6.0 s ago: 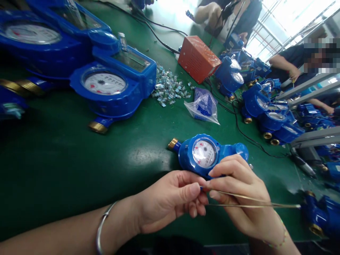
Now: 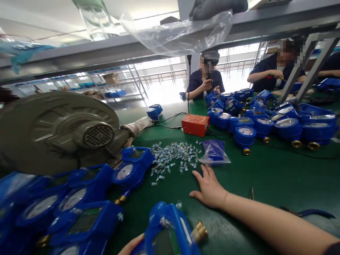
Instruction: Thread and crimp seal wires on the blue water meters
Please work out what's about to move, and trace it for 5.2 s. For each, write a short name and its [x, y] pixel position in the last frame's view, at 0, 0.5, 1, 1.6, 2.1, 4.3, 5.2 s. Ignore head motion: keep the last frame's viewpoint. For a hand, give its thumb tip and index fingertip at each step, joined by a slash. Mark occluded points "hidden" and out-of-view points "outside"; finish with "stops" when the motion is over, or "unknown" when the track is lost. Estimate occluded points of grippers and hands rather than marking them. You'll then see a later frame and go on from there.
blue water meter: hidden [204, 202] [215, 192] [214, 192] [214, 192] [214, 192] [233, 213]
blue-handled cutting pliers: [308, 213] [308, 213] [304, 217] [266, 236] [256, 249] [253, 218] [279, 230]
small clear-and-blue meter seal: hidden [233, 237] [244, 226] [240, 218] [233, 218] [195, 215] hidden
right hand: [190, 191]/[191, 171] [263, 203]/[257, 181] [307, 228]/[303, 206] outside/[261, 238] outside [257, 234]/[251, 212] [279, 234]/[270, 212]

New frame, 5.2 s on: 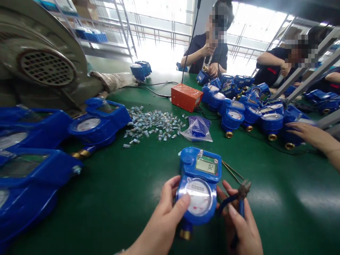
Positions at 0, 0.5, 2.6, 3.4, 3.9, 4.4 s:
blue water meter: [199, 184] [212, 188] [217, 180] stops
blue-handled cutting pliers: [237, 202] [265, 229] hidden [195, 221] hidden hidden
small clear-and-blue meter seal: [180, 154] [174, 178] [184, 197] [184, 197] [183, 195] [150, 157]
left hand: [186, 188]/[182, 176] [190, 193]/[169, 167] [183, 200]/[187, 197] [182, 201]/[187, 198] [180, 198]/[185, 198] [149, 159]/[153, 154]
right hand: [233, 204]/[231, 187] [241, 219]/[249, 202] unknown

